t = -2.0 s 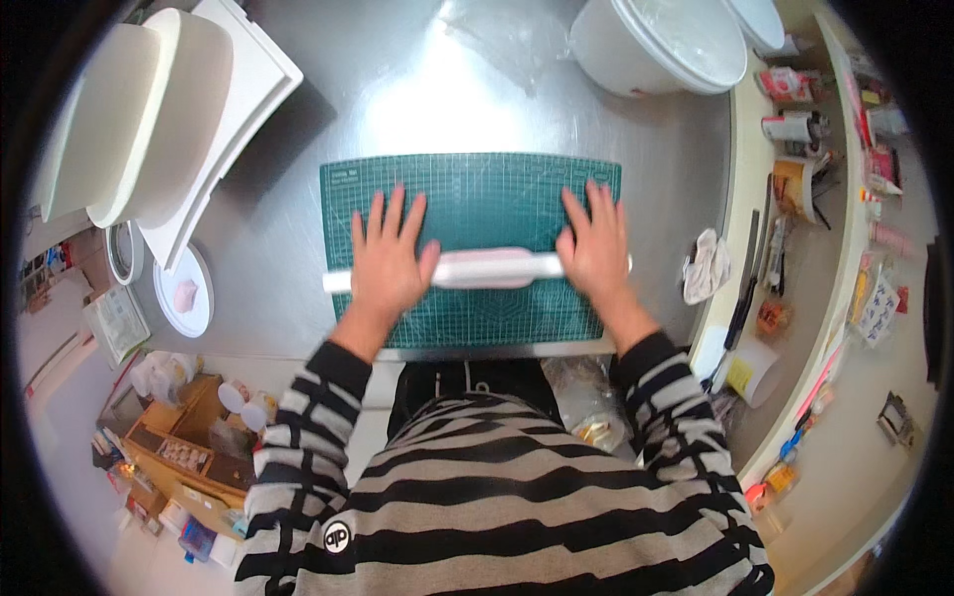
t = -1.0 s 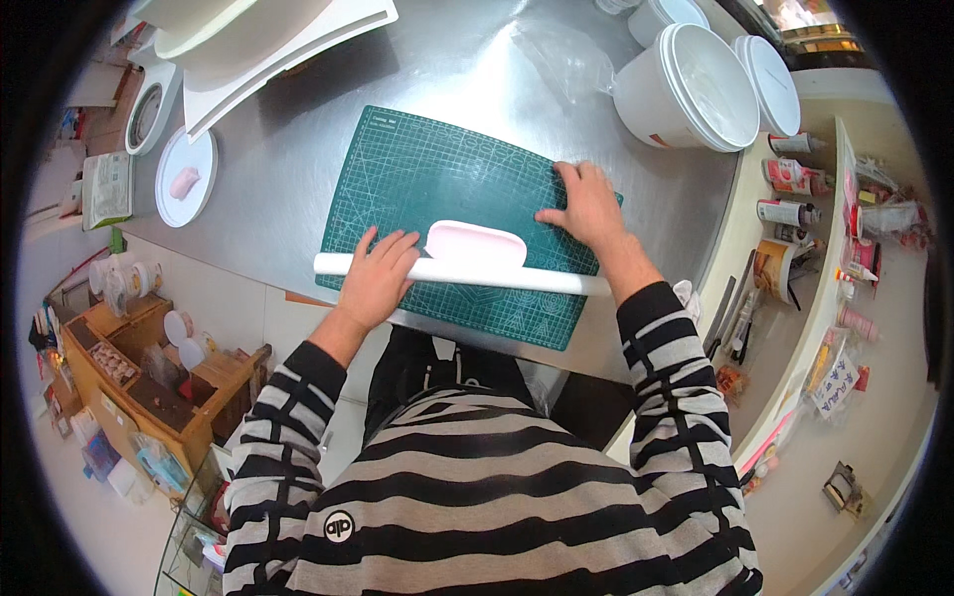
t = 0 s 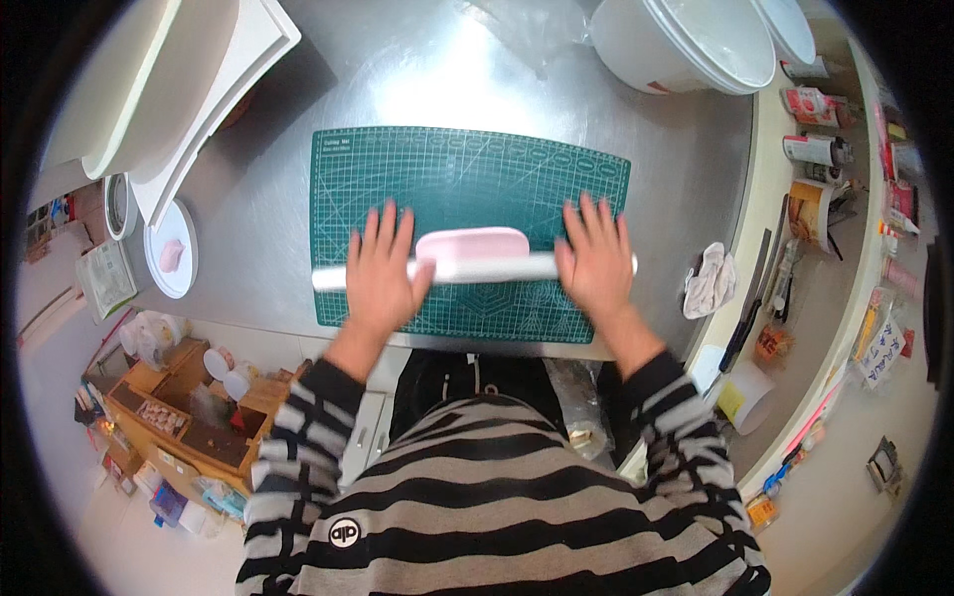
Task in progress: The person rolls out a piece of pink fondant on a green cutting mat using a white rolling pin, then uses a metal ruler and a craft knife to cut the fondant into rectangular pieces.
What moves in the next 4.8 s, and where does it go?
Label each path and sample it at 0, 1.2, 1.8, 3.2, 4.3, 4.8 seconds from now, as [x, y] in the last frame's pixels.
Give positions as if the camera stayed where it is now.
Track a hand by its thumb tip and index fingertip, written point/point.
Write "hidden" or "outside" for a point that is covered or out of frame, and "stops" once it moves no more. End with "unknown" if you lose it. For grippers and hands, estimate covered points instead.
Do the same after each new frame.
white rolling pin: [475, 268] [474, 221] [475, 258] [444, 245] [451, 281] [461, 302]
left hand: [435, 245]/[408, 192] [428, 186]/[392, 135] [443, 272]/[416, 219] [404, 242]/[394, 206] [413, 300]/[400, 260] [404, 320]/[404, 290]
right hand: [554, 229]/[571, 189] [553, 194]/[576, 154] [548, 250]/[569, 206] [552, 217]/[565, 182] [551, 291]/[571, 250] [562, 318]/[573, 281]

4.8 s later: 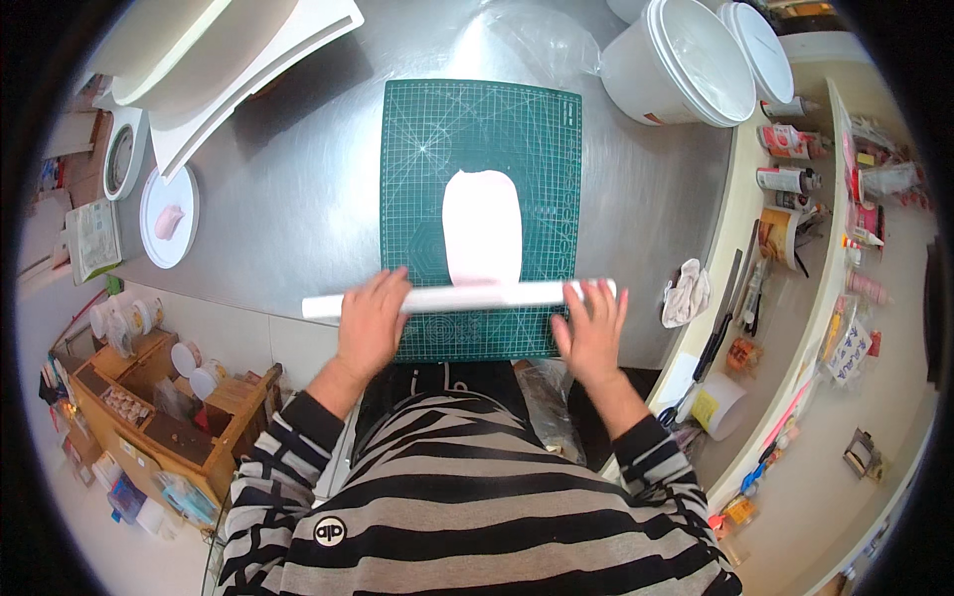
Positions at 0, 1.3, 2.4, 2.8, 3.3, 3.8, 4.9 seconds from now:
white rolling pin: [459, 298] [447, 243] [443, 276] [444, 298] [464, 306] [464, 308] [455, 234]
left hand: [400, 314]/[405, 283] [401, 266]/[397, 226] [416, 284]/[406, 235] [410, 315]/[408, 272] [437, 298]/[438, 254] [520, 183]/[497, 170] [413, 239]/[401, 199]
right hand: [553, 320]/[566, 285] [525, 260]/[551, 213] [525, 235]/[542, 194] [520, 269]/[537, 226] [546, 318]/[543, 290] [523, 317]/[514, 287] [551, 219]/[555, 189]

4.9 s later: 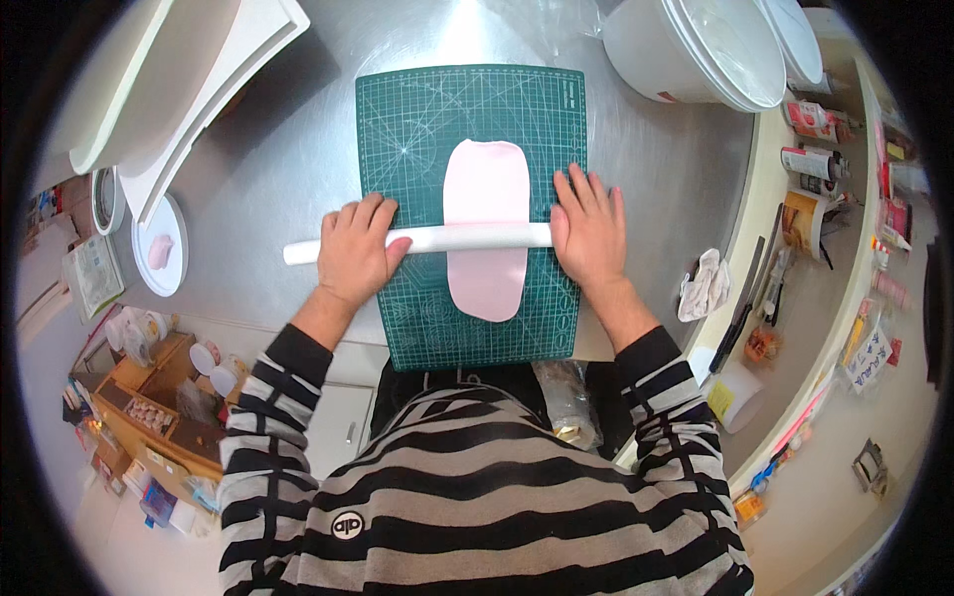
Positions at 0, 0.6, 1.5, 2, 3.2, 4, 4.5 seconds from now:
white rolling pin: [450, 237] [449, 160] [455, 147] [439, 116] [445, 207] [446, 214] [441, 275]
pink fondant sheet: [486, 222] [486, 222] [486, 222] [486, 222] [485, 200] [487, 228] [487, 228]
left hand: [407, 244]/[390, 203] [410, 181]/[390, 156] [418, 172]/[398, 136] [417, 136]/[389, 102] [488, 318]/[491, 306] [388, 166]/[373, 124] [395, 282]/[385, 239]
right hand: [555, 213]/[559, 180] [581, 96]/[587, 108] [583, 86]/[586, 89] [573, 58]/[571, 56] [531, 236]/[529, 197] [542, 156]/[555, 120] [525, 277]/[544, 230]

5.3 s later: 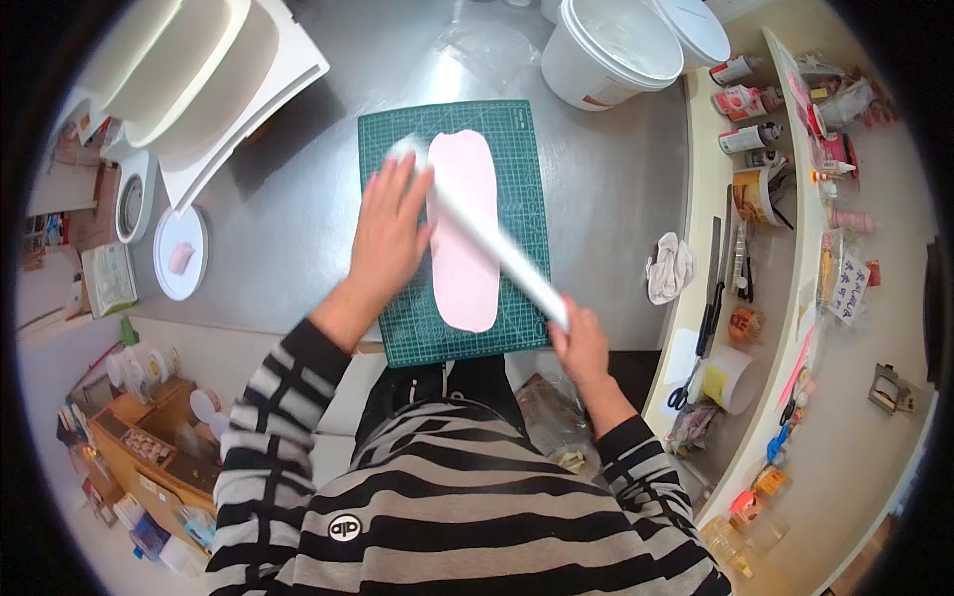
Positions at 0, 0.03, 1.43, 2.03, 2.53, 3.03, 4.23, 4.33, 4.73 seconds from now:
white rolling pin: [489, 235] [518, 215] [575, 203] [570, 185] [454, 247] [445, 175] [439, 153] [436, 149] [438, 128]
left hand: [424, 248]/[429, 211] [436, 211]/[435, 169] [470, 150]/[459, 141] [496, 322]/[507, 269] [388, 273]/[378, 239] [389, 199]/[371, 175] [400, 183]/[376, 161] [397, 176]/[375, 151] [398, 151]/[374, 124]
right hand: [545, 335]/[552, 302] [559, 322]/[572, 292] [468, 319]/[458, 324] [583, 279]/[600, 253] [531, 231]/[530, 203] [524, 99]/[530, 112] [537, 68]/[545, 89] [532, 62]/[541, 79] [510, 48]/[521, 59]

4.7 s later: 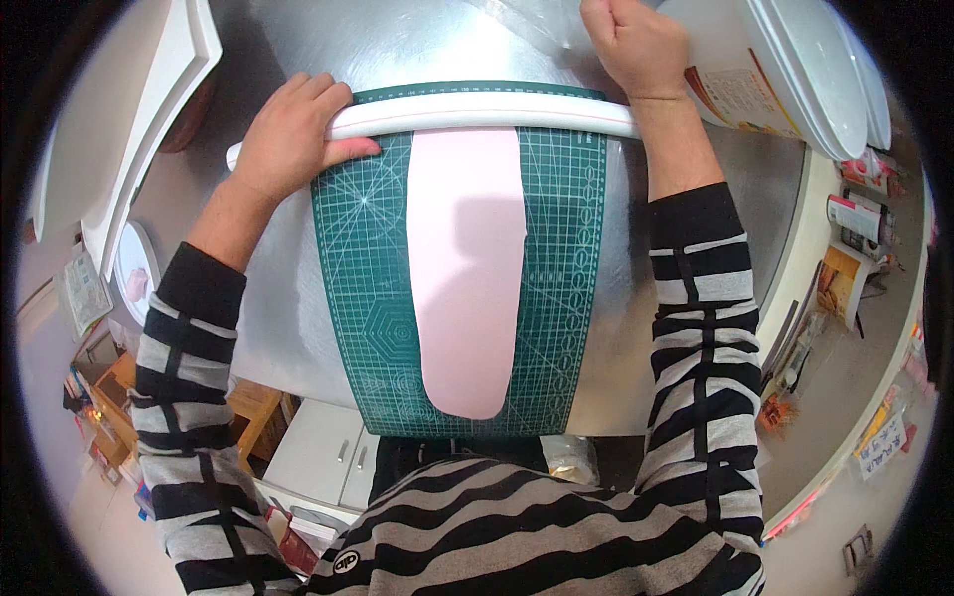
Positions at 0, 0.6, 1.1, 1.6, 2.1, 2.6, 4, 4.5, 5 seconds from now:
white rolling pin: [450, 110] [450, 241] [455, 224] [453, 223] [445, 229] [450, 325] [445, 380] [452, 409] [654, 269]
left hand: [379, 154]/[344, 107] [444, 412]/[473, 364] [491, 410]/[484, 394] [479, 430]/[481, 415] [357, 179]/[335, 127] [373, 343]/[362, 297] [385, 382]/[364, 335] [373, 414]/[382, 393] [479, 132]/[467, 81]
right hand: outside/[600, 17] [543, 291]/[559, 227] [559, 263]/[557, 217] [556, 258]/[554, 215] [560, 169]/[581, 116] [531, 342]/[561, 281] [544, 391]/[575, 346] [548, 423]/[556, 397] [620, 390]/[652, 370]

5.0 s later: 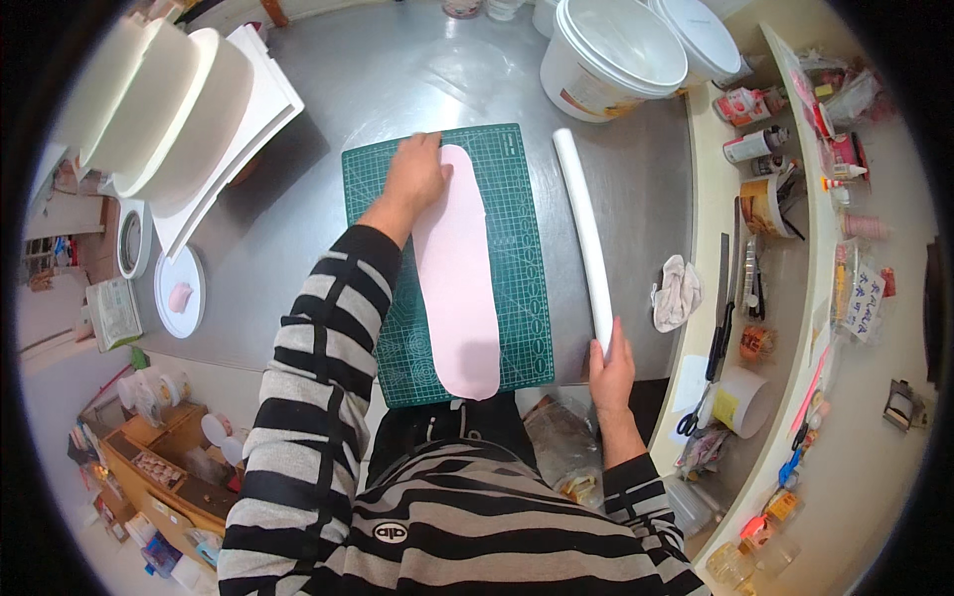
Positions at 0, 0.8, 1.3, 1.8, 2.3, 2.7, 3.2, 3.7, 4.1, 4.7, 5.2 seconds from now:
white rolling pin: [590, 238] [582, 246] [582, 246] [582, 246] [582, 246] [583, 232] [431, 250] [428, 181] [429, 197] [425, 154] [436, 271]
pink fondant sheet: [458, 273] [472, 364] [435, 252] [453, 265] [453, 265] [455, 261] stops
left hand: [447, 167]/[436, 136] [487, 341]/[488, 326] [536, 155]/[507, 92] [455, 139]/[441, 130] [454, 147]/[451, 131] [503, 387]/[516, 336] [368, 281]/[358, 243] [366, 207]/[351, 188] [371, 205]/[356, 180] [381, 168]/[354, 152] [380, 306]/[376, 271]
right hand: [596, 346]/[617, 321] [478, 363]/[472, 313] [461, 385]/[452, 374] [466, 387]/[457, 388] [473, 399]/[477, 410] [585, 339]/[605, 316] [528, 240]/[522, 208] [516, 104]/[524, 111] [526, 147]/[529, 129] [508, 80]/[518, 85] [525, 269]/[524, 222]

